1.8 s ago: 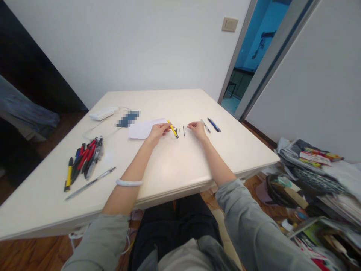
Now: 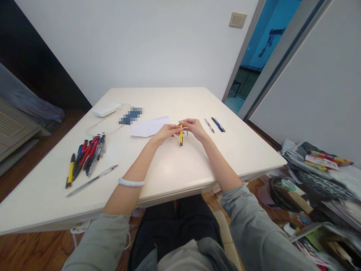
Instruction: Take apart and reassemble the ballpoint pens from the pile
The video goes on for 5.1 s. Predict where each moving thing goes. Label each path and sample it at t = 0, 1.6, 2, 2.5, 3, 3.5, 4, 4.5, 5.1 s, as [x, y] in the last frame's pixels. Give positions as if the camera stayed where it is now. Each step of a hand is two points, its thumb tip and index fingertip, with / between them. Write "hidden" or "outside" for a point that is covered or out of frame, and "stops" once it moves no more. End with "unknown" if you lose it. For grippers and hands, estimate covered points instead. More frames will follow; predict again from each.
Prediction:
thin pen refill: [188, 133] hidden [188, 129] [183, 114] [180, 116] [179, 121] [177, 119] [177, 120] [180, 124]
small pen spring: [183, 129] [183, 129] [183, 129] [183, 129] [183, 129] [183, 129] [183, 129] [184, 130] [181, 118]
left hand: [185, 130]/[183, 132] [180, 129]/[179, 130] [181, 130]/[180, 131] [181, 131]/[180, 132] [181, 130]/[179, 132] [180, 131]/[179, 132] [179, 129]/[179, 126] [180, 130]/[179, 126] [182, 134]/[182, 130]

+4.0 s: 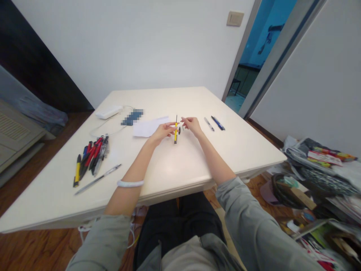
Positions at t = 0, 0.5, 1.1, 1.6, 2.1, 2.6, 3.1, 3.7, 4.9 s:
black pen grip tip: [179, 130] [179, 130] [179, 130] [179, 130] [179, 130] [179, 130] [180, 131] [186, 110] [179, 117]
small pen spring: [183, 129] [184, 129] [181, 118] [181, 117] [181, 118] [179, 118] [175, 117] [179, 119] hidden
right hand: [181, 119]/[180, 124] [186, 129]/[185, 126] [182, 113]/[183, 115] [181, 113]/[181, 116] [179, 115]/[180, 118] [175, 121]/[178, 124] [177, 131]/[182, 129] [183, 108]/[183, 108] [175, 117]/[176, 117]

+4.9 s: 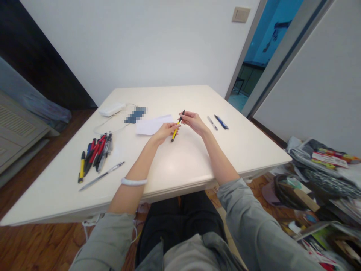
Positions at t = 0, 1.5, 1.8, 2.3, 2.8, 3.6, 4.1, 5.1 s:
right hand: [178, 116]/[178, 116] [175, 118]/[182, 118] [178, 111]/[178, 116] [178, 112]/[183, 116] [180, 110]/[182, 115] [181, 109]/[180, 115] [178, 113]/[179, 117] [177, 114]/[175, 117]

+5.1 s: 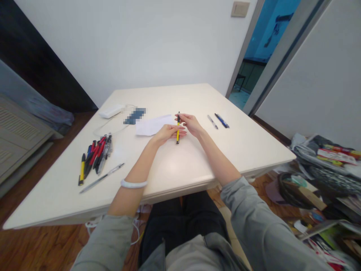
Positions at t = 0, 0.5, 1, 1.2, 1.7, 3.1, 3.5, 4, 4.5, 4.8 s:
yellow pen barrel: [178, 133] [177, 133] [169, 121] [172, 119] [182, 118] [182, 123] [181, 119] [182, 120] [183, 118] [180, 119]
black pen grip tip: [179, 118] [179, 119] [158, 112] [157, 117] [169, 119] [173, 130] [168, 120] [171, 124] [173, 125] [170, 127]
folded white paper: [155, 126] [155, 126] [155, 126] [155, 126] [157, 125] [165, 131] stops
left hand: [184, 126]/[184, 130] [184, 124]/[182, 128] [170, 116]/[167, 117] [170, 117]/[168, 119] [156, 131]/[155, 124] [167, 136]/[165, 129] unknown
right hand: [177, 114]/[175, 117] [177, 113]/[176, 117] [169, 127]/[173, 124] [173, 121]/[174, 119] [183, 113]/[184, 116] [184, 112]/[179, 114] [175, 111]/[174, 118] [172, 121]/[172, 123] [171, 114]/[173, 123] [166, 120]/[171, 126]

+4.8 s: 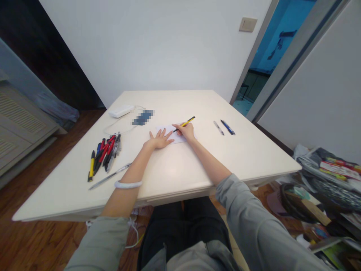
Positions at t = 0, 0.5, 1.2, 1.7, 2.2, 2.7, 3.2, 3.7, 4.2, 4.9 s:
yellow pen barrel: [187, 123] [188, 122] [187, 122] [192, 122] [186, 121] [185, 122] [181, 132] [190, 125] [211, 125] hidden
black pen grip tip: [177, 129] [178, 132] [178, 132] [179, 127] [176, 127] [175, 126] [173, 131] [183, 120] [206, 122] [217, 123]
folded white paper: [171, 135] [171, 135] [171, 135] [171, 135] [171, 135] [171, 135] [171, 135] [176, 133] [177, 132] [179, 131]
right hand: [173, 123]/[178, 129] [177, 128]/[181, 129] [177, 129]/[181, 129] [177, 118]/[182, 125] [192, 112]/[179, 122] [191, 112]/[182, 120] [175, 129]/[175, 129] [185, 124]/[185, 124] [210, 125]/[208, 123] [221, 125]/[220, 124]

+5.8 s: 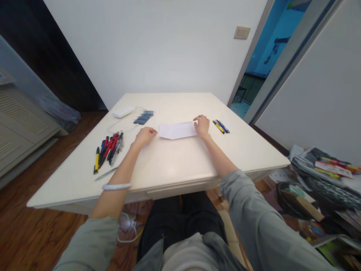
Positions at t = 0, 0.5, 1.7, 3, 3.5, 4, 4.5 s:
clear ballpoint pen: [109, 172] [109, 172] [109, 172] [129, 153] [154, 134] [169, 127] [183, 125]
left hand: [157, 134]/[157, 135] [152, 138]/[152, 138] [139, 140]/[139, 140] [144, 137]/[143, 138] [156, 133]/[155, 135] [169, 130]/[168, 132] [171, 133]/[171, 130]
right hand: [196, 123]/[193, 121] [167, 134]/[163, 134] [144, 150]/[143, 149] [145, 145]/[145, 145] [162, 123]/[165, 125] [175, 119]/[174, 121] [194, 116]/[189, 121]

